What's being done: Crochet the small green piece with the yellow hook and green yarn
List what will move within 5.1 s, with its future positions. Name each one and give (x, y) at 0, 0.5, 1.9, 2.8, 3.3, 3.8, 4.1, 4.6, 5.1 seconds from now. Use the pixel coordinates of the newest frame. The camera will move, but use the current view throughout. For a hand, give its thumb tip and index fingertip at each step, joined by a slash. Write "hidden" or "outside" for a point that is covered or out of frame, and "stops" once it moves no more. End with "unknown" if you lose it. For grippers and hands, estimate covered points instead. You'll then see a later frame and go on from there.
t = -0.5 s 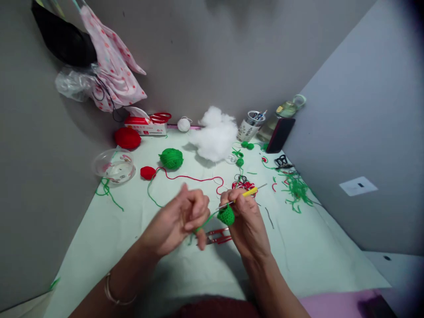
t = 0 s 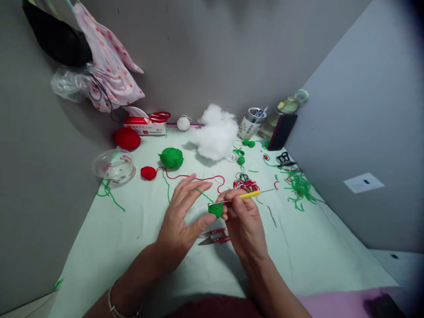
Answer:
yellow crochet hook: (248, 195) (248, 200) (248, 198) (254, 218) (259, 209) (257, 216) (250, 207) (251, 198) (232, 261)
small green crochet piece: (216, 209) (209, 212) (207, 210) (203, 210) (202, 211) (201, 210) (211, 216) (204, 214) (203, 212)
left hand: (213, 213)/(213, 190) (211, 210)/(206, 183) (211, 205)/(209, 186) (204, 206)/(196, 177) (208, 205)/(207, 185) (208, 203)/(211, 189) (212, 211)/(211, 190) (208, 212)/(205, 192) (208, 213)/(208, 194)
right hand: (235, 194)/(227, 200) (228, 198)/(222, 200) (226, 196)/(215, 199) (225, 210)/(211, 213) (230, 205)/(217, 207) (225, 209)/(214, 206) (223, 202)/(214, 204) (231, 199)/(218, 206) (211, 223)/(197, 218)

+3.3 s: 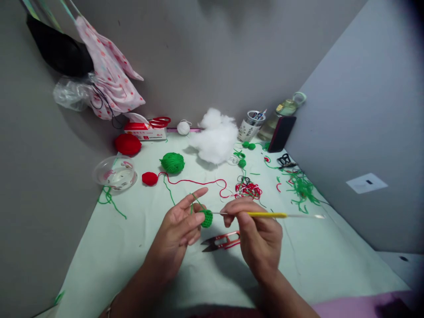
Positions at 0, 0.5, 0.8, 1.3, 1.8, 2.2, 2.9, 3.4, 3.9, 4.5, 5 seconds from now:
yellow crochet hook: (264, 215) (263, 222) (255, 213) (255, 203) (239, 270) (262, 215) (251, 199) (250, 202) (240, 259) (246, 222) (244, 212)
small green crochet piece: (206, 218) (205, 217) (215, 222) (208, 221) (207, 219) (206, 222) (205, 225) (208, 224) (203, 221) (206, 220) (211, 225)
left hand: (212, 212)/(210, 190) (212, 210)/(213, 195) (216, 218)/(214, 196) (212, 219)/(208, 197) (212, 220)/(211, 200) (207, 212)/(208, 193) (209, 221)/(214, 198) (211, 220)/(208, 196) (210, 220)/(204, 195) (211, 216)/(207, 194) (212, 221)/(213, 197)
right hand: (234, 211)/(221, 214) (229, 215)/(218, 213) (227, 208)/(218, 211) (235, 205)/(222, 213) (215, 230)/(201, 226) (237, 214)/(224, 216) (238, 201)/(229, 210) (232, 204)/(223, 210) (215, 231)/(202, 226) (216, 217)/(205, 216) (220, 209)/(212, 212)

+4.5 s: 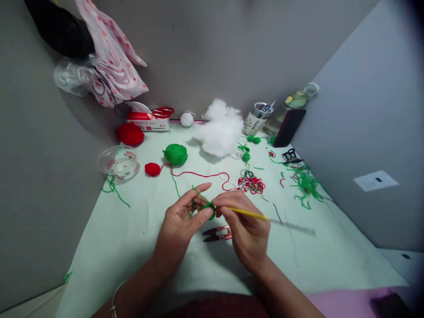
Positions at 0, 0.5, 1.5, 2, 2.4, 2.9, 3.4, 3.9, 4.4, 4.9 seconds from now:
yellow crochet hook: (252, 214) (249, 204) (260, 208) (234, 265) (258, 203) (252, 194) (252, 194) (244, 247) (250, 207) (256, 198)
small green crochet piece: (209, 210) (214, 215) (205, 212) (210, 213) (213, 219) (206, 219) (208, 216) (203, 212) (210, 216) (207, 216)
left hand: (215, 207)/(211, 185) (216, 211)/(217, 188) (212, 211)/(211, 189) (213, 210)/(210, 188) (215, 210)/(214, 189) (211, 215)/(218, 194) (211, 213)/(208, 186) (208, 211)/(205, 188) (212, 211)/(211, 191) (208, 204)/(213, 191)
right hand: (220, 208)/(209, 206) (225, 200)/(216, 203) (234, 207)/(222, 211) (214, 223)/(199, 220) (234, 204)/(223, 208) (238, 195)/(231, 203) (234, 196)/(225, 201) (217, 221)/(203, 218) (224, 203)/(214, 207) (234, 199)/(223, 202)

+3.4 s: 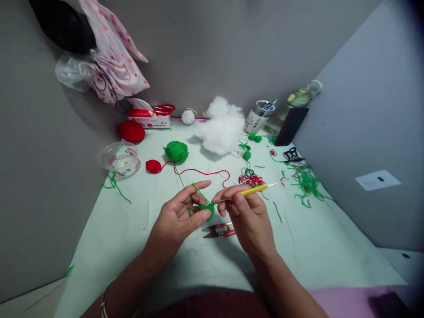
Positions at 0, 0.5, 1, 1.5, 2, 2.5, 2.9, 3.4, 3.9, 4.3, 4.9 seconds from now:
yellow crochet hook: (252, 190) (244, 242) (250, 203) (257, 194) (254, 192) (264, 218) (263, 202) (258, 212) (249, 190) (259, 200) (268, 213)
left hand: (211, 209)/(209, 182) (208, 207)/(205, 184) (212, 206)/(212, 187) (209, 200)/(214, 187) (214, 211)/(209, 183) (211, 209)/(207, 187) (209, 202)/(211, 185) (208, 199)/(214, 189) (210, 211)/(210, 184) (207, 210)/(210, 186) (207, 203)/(210, 186)
right hand: (234, 192)/(225, 197) (218, 216)/(204, 213) (224, 199)/(214, 202) (234, 195)/(223, 197) (236, 195)/(225, 200) (231, 211)/(218, 212) (235, 201)/(221, 203) (228, 203)/(218, 201) (232, 191)/(222, 196) (232, 201)/(220, 205) (234, 207)/(223, 206)

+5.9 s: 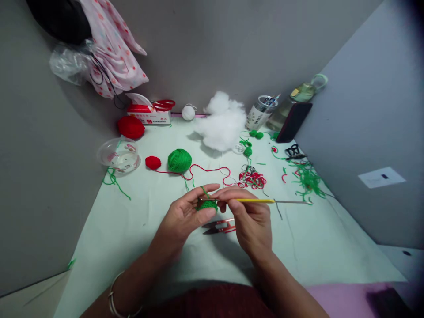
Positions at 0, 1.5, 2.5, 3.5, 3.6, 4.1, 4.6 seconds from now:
yellow crochet hook: (255, 201) (268, 200) (240, 216) (220, 236) (218, 235) (209, 232) (218, 245)
small green crochet piece: (208, 207) (207, 204) (199, 231) (204, 243) (201, 241) (196, 239) (202, 248)
green yarn ball: (179, 161) (179, 161) (179, 161) (173, 171) (171, 172) (178, 174) (198, 163)
left hand: (217, 205)/(220, 187) (210, 199)/(212, 181) (204, 215)/(200, 218) (211, 229)/(210, 230) (210, 227)/(209, 230) (202, 228)/(203, 229) (213, 236)/(211, 234)
right hand: (226, 199)/(217, 200) (235, 197)/(224, 198) (205, 215)/(200, 192) (187, 175)/(171, 172) (187, 177)/(172, 176) (191, 176)/(184, 179) (211, 164)/(205, 163)

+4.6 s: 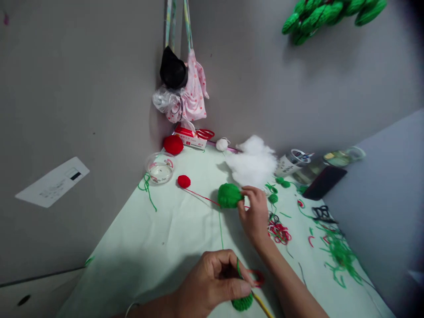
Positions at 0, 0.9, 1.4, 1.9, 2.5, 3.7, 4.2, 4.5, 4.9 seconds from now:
yellow crochet hook: (262, 305) outside outside outside outside (278, 290) (300, 253) (297, 254) (297, 243)
small green crochet piece: (242, 301) outside outside outside outside (236, 257) (256, 252) (253, 249) (259, 247)
green yarn ball: (229, 196) (240, 223) (243, 231) (246, 241) (247, 247) (201, 168) stops
left hand: (261, 293)/(248, 287) (273, 316)/(254, 304) outside/(258, 310) (273, 317)/(255, 308) (270, 315)/(252, 305) (246, 239)/(239, 246) (260, 243)/(257, 222) (261, 247)/(252, 215) (267, 260)/(257, 214)
right hand: (240, 201)/(234, 198) (253, 224)/(246, 212) (249, 230)/(246, 228) (256, 246)/(249, 238) (246, 262)/(238, 230) (252, 276)/(247, 238) (276, 243)/(264, 237) (265, 241)/(261, 238) (278, 239)/(272, 234)

